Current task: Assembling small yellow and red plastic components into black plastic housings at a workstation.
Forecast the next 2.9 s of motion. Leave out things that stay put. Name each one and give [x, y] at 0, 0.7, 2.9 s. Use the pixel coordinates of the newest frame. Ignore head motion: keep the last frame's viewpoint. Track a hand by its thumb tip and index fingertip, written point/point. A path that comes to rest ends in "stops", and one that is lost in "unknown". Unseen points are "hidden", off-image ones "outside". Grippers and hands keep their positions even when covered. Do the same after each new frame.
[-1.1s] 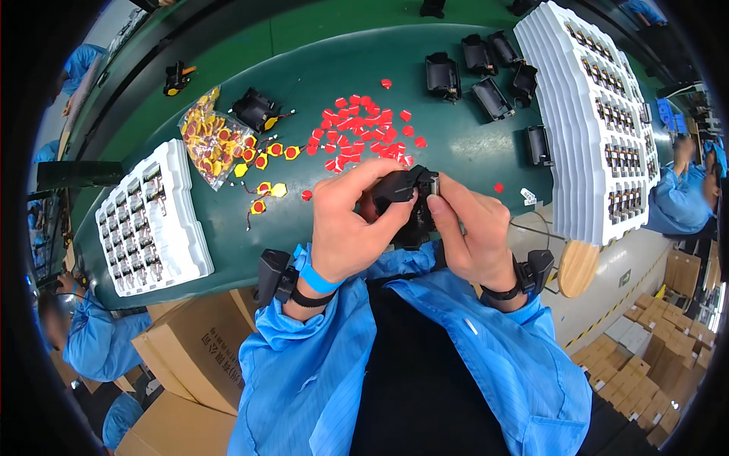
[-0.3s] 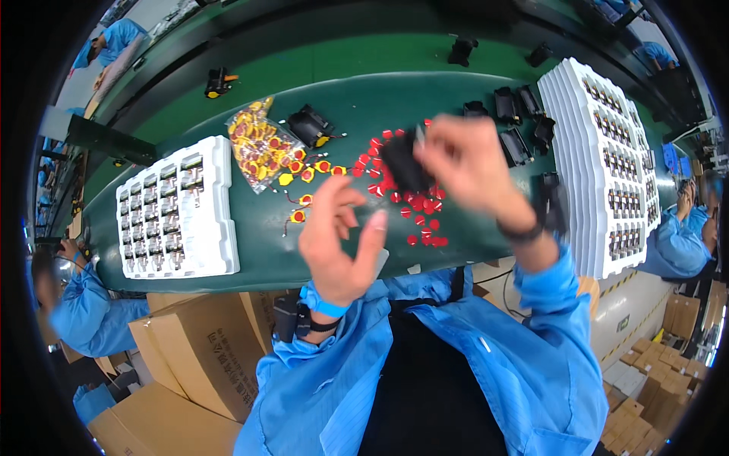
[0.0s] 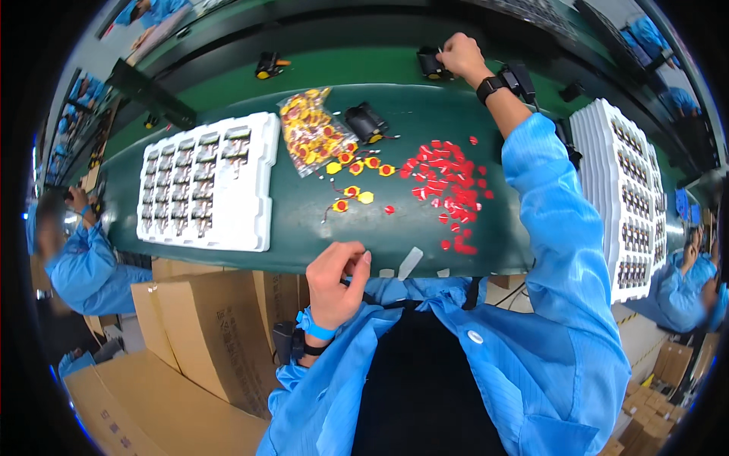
black plastic housing: [433, 63] [406, 60] [406, 60]
yellow and red wired component: [341, 205] hidden [499, 232]
left hand: [367, 256]/[363, 253] [326, 216]/[322, 206] [461, 47]/[475, 73]
right hand: [439, 55]/[445, 55] [489, 226]/[487, 223] [515, 225]/[505, 234]

